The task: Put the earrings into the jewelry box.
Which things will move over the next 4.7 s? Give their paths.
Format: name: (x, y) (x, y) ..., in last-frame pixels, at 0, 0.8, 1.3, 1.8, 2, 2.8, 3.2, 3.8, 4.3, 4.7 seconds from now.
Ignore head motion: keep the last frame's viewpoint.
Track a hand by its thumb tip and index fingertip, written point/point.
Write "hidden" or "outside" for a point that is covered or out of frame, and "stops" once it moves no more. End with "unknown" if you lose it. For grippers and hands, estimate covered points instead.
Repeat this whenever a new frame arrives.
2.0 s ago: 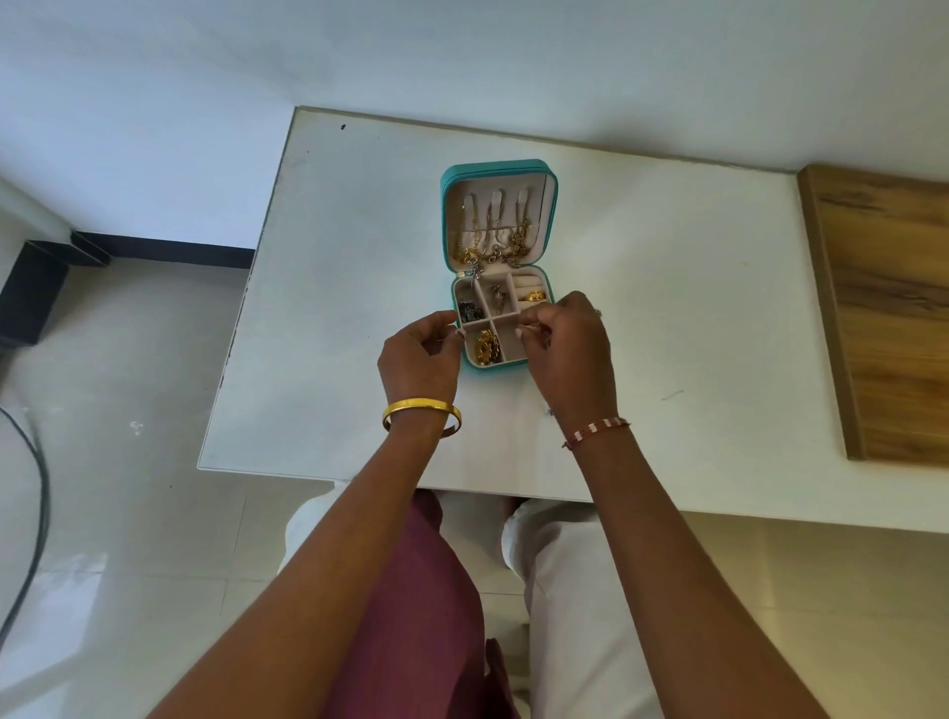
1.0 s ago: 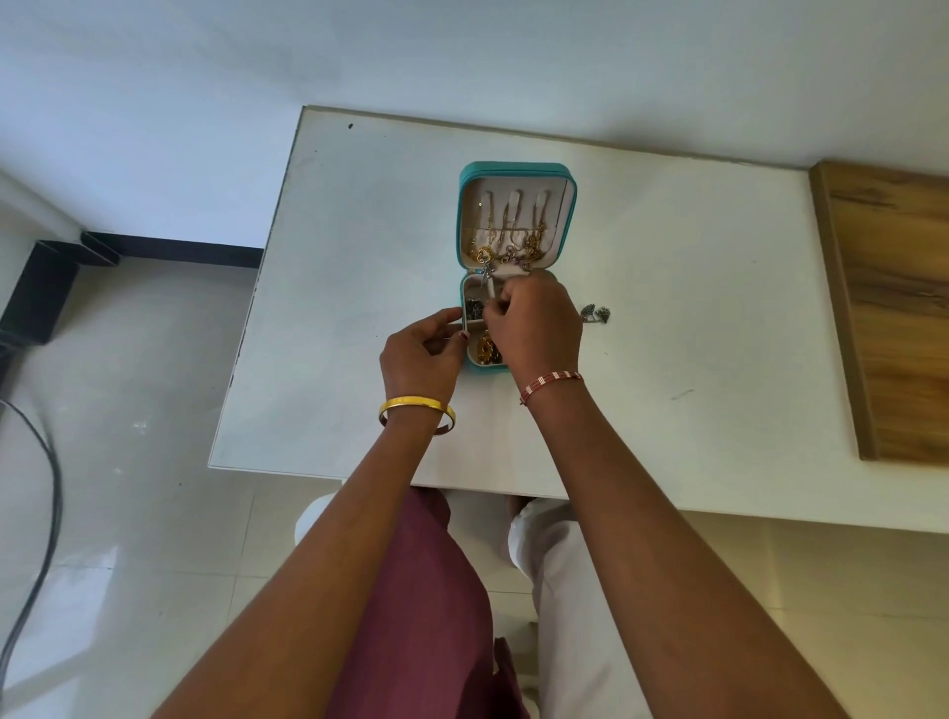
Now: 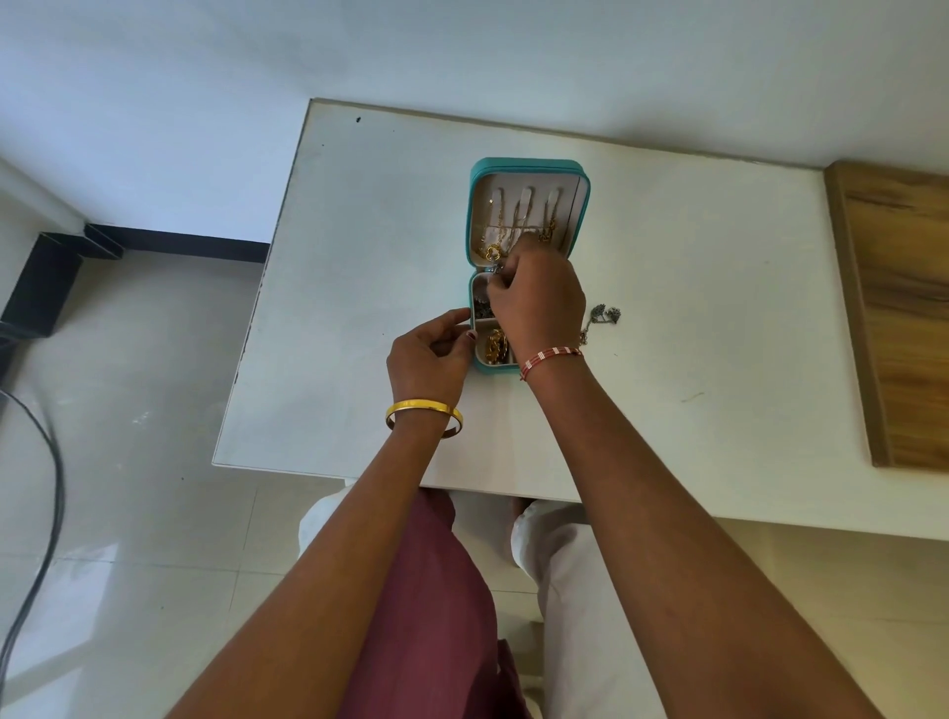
small silver earring: (495, 271) (487, 296) hidden hidden hidden hidden hidden hidden hidden hidden
silver cluster earring: (575, 407) (575, 407) (575, 407) (557, 417) (533, 411) (528, 400) (525, 394) (529, 404) (499, 395) (503, 393)
silver earring with chain: (602, 317) (602, 317) (602, 317) (602, 317) (602, 317) (602, 317) (602, 317) (594, 341) (585, 368) (588, 368)
left hand: (470, 332)/(461, 307) (467, 331)/(462, 310) (484, 394)/(498, 386) (502, 409)/(515, 395) (511, 409)/(512, 383) (512, 403)/(525, 400) (516, 384)/(537, 375) (522, 400)/(533, 379) (511, 408)/(517, 392) (514, 403)/(516, 385)
right hand: (494, 264)/(509, 251) (541, 288)/(539, 277) (598, 398)/(602, 386) (577, 407)/(576, 397) (553, 407)/(547, 399) (541, 408)/(534, 399) (585, 362)/(576, 349) (587, 353)/(588, 345) (600, 375)/(602, 342) (598, 374)/(596, 359)

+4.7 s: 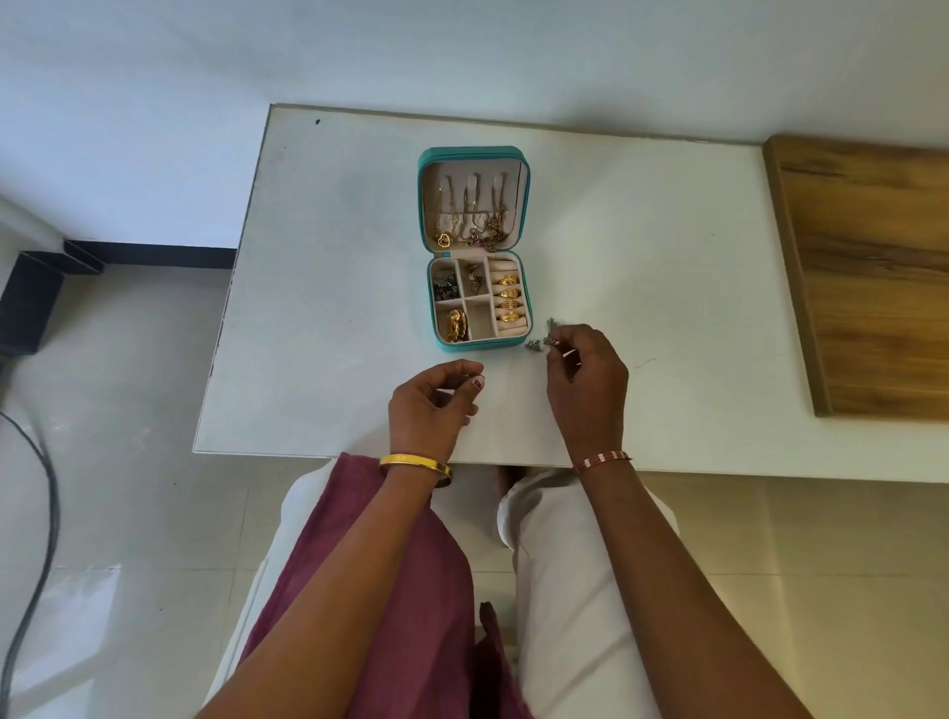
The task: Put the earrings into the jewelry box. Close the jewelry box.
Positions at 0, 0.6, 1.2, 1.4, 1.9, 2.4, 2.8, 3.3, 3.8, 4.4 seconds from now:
teal jewelry box: (476, 251) (476, 251) (476, 251) (476, 251) (476, 251) (476, 251) (476, 251) (492, 269) (494, 282) (493, 286)
silver cluster earring: (450, 360) (445, 348) (430, 346) (440, 352) (452, 325) (467, 300) (464, 336) stops
silver earring with chain: (544, 341) (489, 300) (474, 308) (474, 308) hidden hidden hidden hidden hidden hidden
left hand: (475, 377)/(477, 360) (450, 320)/(453, 311) (439, 312)/(443, 303) (451, 316)/(457, 310) (448, 309)/(458, 325) (416, 328)/(437, 331) (424, 333)/(424, 320) (438, 343)/(433, 320) (437, 360)/(431, 335) (440, 363)/(432, 339)
right hand: (553, 345)/(551, 332) (502, 289)/(499, 276) (505, 284)/(496, 268) (484, 323)/(483, 303) (462, 326)/(465, 308) (498, 296)/(494, 285) (540, 301)/(534, 284) (522, 348)/(529, 341) (527, 356)/(537, 346) (549, 223)/(548, 207)

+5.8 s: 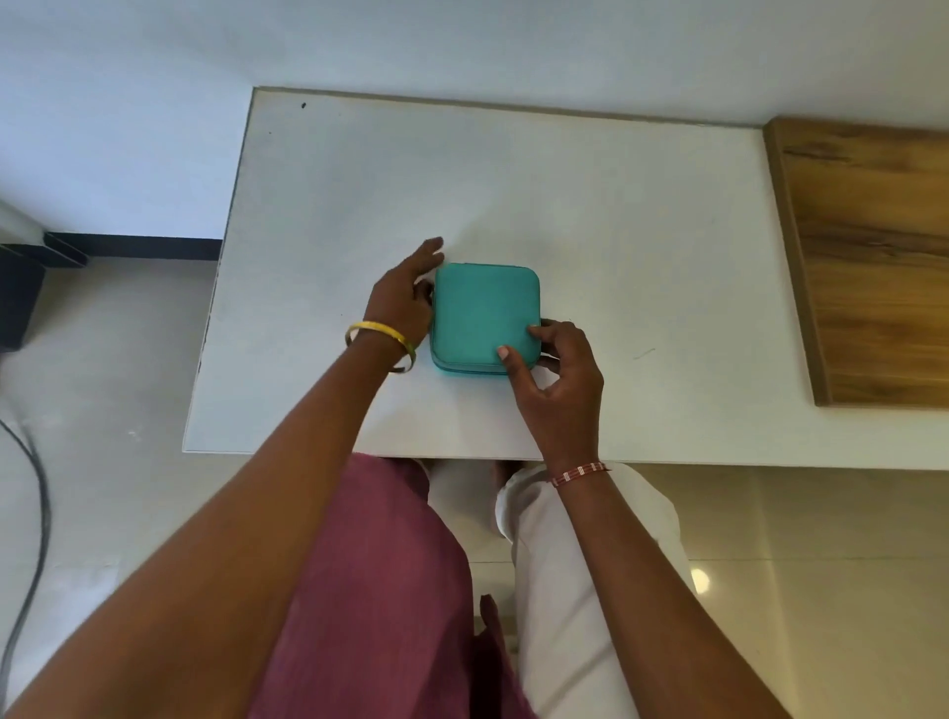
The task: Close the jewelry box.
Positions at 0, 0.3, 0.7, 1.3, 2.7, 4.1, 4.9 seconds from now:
teal jewelry box: (485, 317) (484, 318) (483, 320) (474, 329) (466, 330) (476, 330) (481, 329)
left hand: (410, 293)/(435, 247) (412, 289)/(455, 262) (416, 280)/(431, 268) (393, 307)/(403, 296) (428, 402)/(434, 395) (447, 354)/(415, 292) (446, 351)/(422, 294)
right hand: (504, 345)/(529, 332) (501, 343)/(528, 331) (500, 345)/(526, 333) (497, 349)/(520, 337) (459, 363)/(475, 289) (542, 379)/(545, 384) (537, 284)/(536, 268)

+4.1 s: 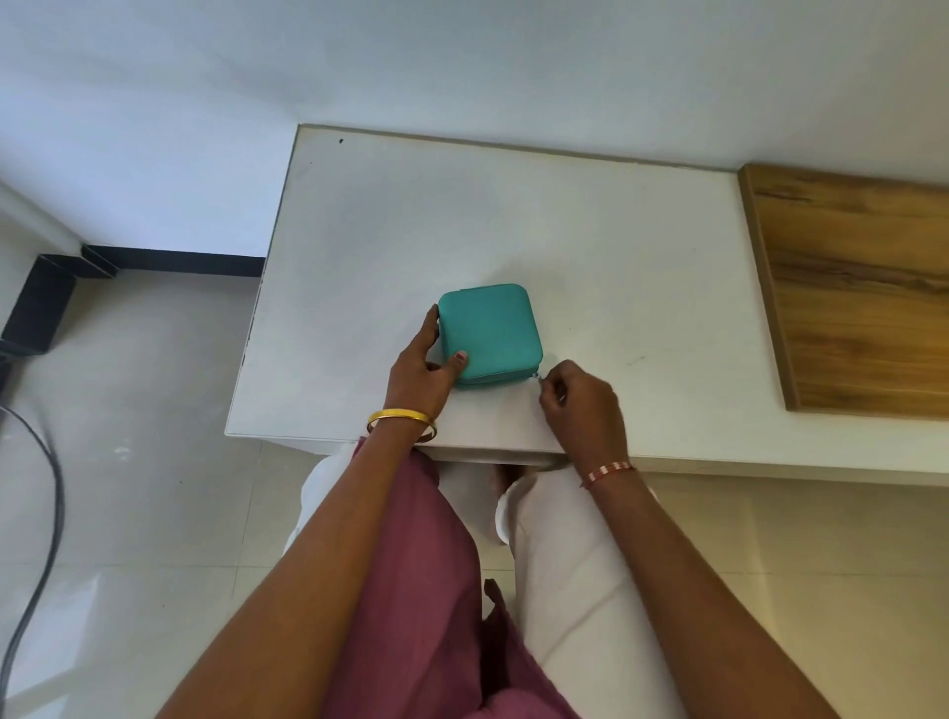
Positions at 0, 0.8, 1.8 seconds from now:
teal jewelry box: (489, 334) (492, 334) (396, 219)
left hand: (463, 354)/(436, 301) (462, 352)/(441, 303) (370, 236)/(348, 205)
right hand: (546, 380)/(548, 385) (542, 297)/(542, 283) (404, 233)/(442, 207)

